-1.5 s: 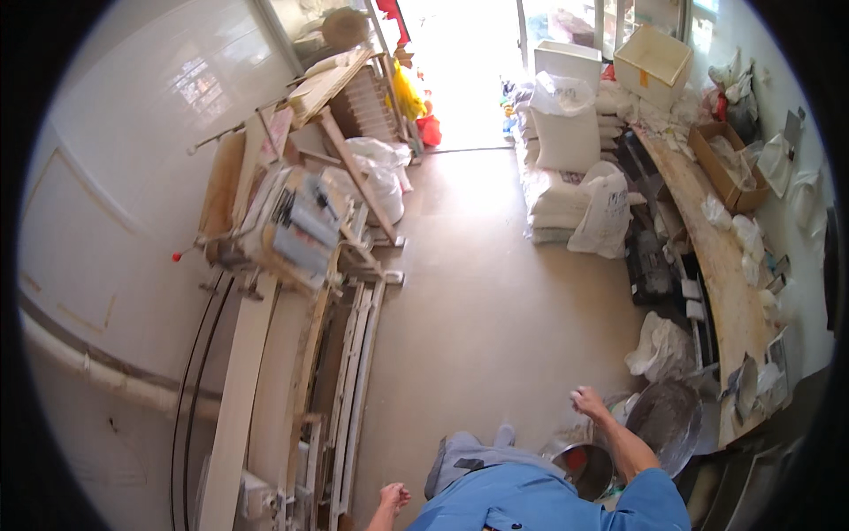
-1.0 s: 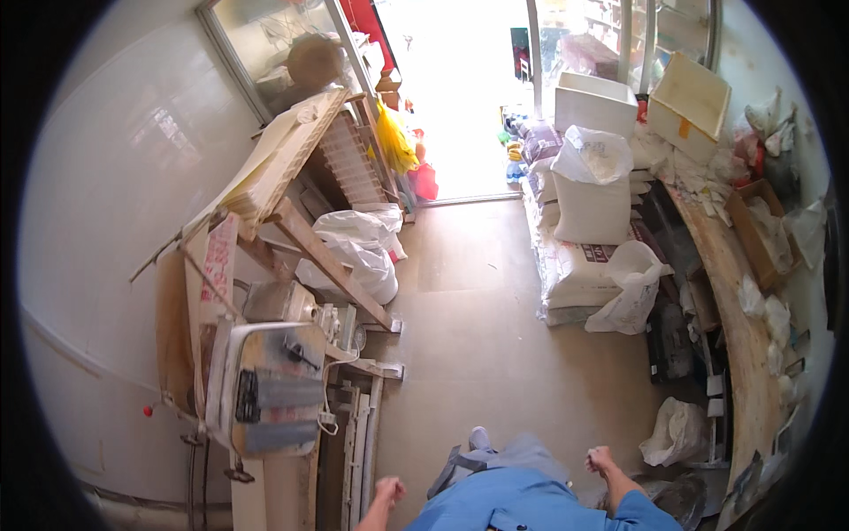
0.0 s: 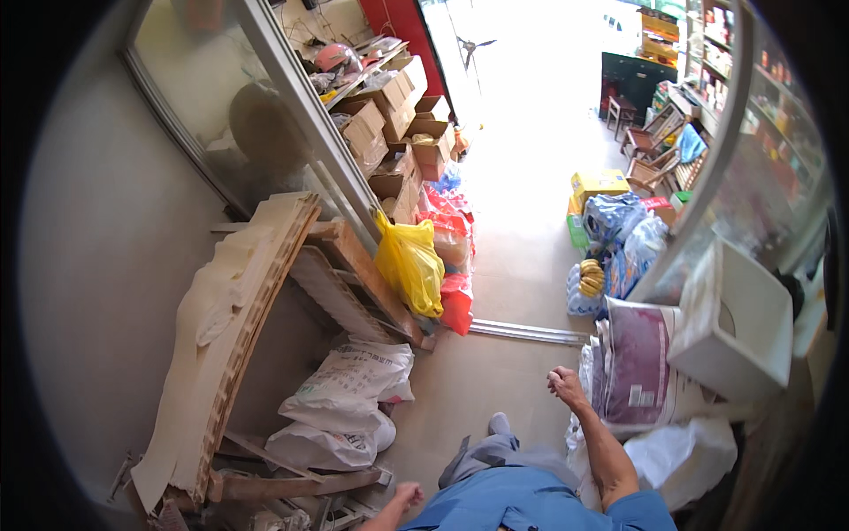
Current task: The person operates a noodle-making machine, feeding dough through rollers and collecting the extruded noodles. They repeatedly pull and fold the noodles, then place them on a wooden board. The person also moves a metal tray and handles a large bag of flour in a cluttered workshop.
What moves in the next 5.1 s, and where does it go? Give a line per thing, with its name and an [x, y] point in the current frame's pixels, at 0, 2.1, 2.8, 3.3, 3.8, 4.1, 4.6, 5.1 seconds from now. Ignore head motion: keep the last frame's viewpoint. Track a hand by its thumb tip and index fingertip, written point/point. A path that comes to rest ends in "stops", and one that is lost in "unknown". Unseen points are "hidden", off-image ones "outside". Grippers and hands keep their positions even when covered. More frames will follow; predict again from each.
grey-khaki cloth apron with straps: hidden [336, 61] [442, 345] [481, 455] [560, 417] [564, 497] outside hidden
left hand: [421, 482]/[422, 487] [481, 283]/[483, 285] [437, 306]/[430, 307] [475, 476]/[467, 477] [564, 454]/[566, 447] outside outside unknown
right hand: [553, 374]/[550, 380] [333, 58]/[339, 50] [443, 286]/[414, 300] [383, 406]/[377, 409] outside outside/[368, 527] outside outside

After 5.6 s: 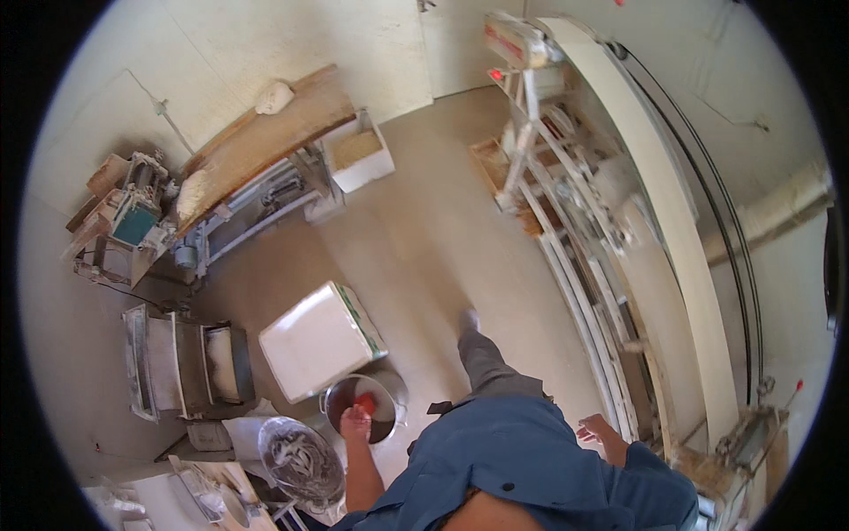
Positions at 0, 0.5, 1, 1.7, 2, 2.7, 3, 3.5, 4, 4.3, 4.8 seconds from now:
left hand: [345, 409]/[349, 407] [348, 351]/[353, 349] [298, 322]/[304, 322] [298, 308]/[305, 308] [268, 322]/[274, 322] [189, 418]/[192, 419] [188, 440]/[190, 438] [217, 417]/[221, 413] [179, 434]/[181, 431] [134, 421]/[134, 422] [154, 435]/[156, 440]
right hand: [579, 421]/[577, 428] [505, 193]/[505, 196] [373, 181]/[377, 182] [198, 209]/[201, 207] [161, 274]/[162, 275] [141, 353]/[140, 354] [146, 362]/[144, 361] [142, 356]/[145, 350] [149, 356]/[146, 353] [150, 361]/[147, 358] [137, 309]/[134, 307]

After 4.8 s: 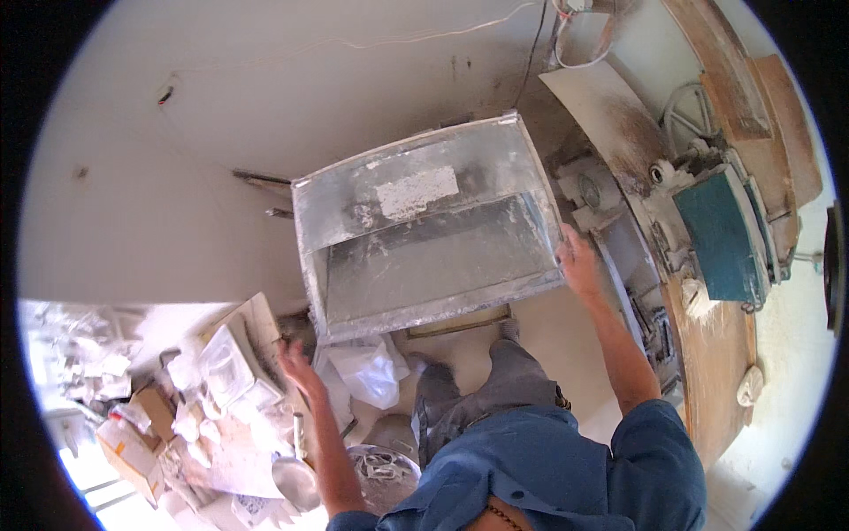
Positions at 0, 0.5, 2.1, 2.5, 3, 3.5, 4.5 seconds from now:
hinged metal dough mixer lid: [435, 265] [435, 265] [336, 84] [365, 61] stops
steel pan with long handle: [297, 483] [297, 483] [297, 483] [297, 483] [257, 472] [240, 458] [240, 458]
flat metal dough scraper: hidden hidden hidden hidden [286, 453] [286, 453] [437, 215]
cleaver with dark handle: hidden hidden hidden [278, 455] [278, 455] [301, 476] [296, 476]
left hand: [293, 349]/[282, 340] [398, 426]/[389, 418] [400, 479]/[397, 473] [344, 476]/[336, 483] [329, 497]/[312, 504] [332, 493]/[325, 490] [368, 461]/[357, 456]
right hand: [564, 249]/[565, 228] [563, 246]/[554, 246] [467, 60]/[454, 45] [310, 423]/[296, 421] [269, 427]/[265, 418] [293, 439]/[283, 434] [487, 234]/[453, 213]

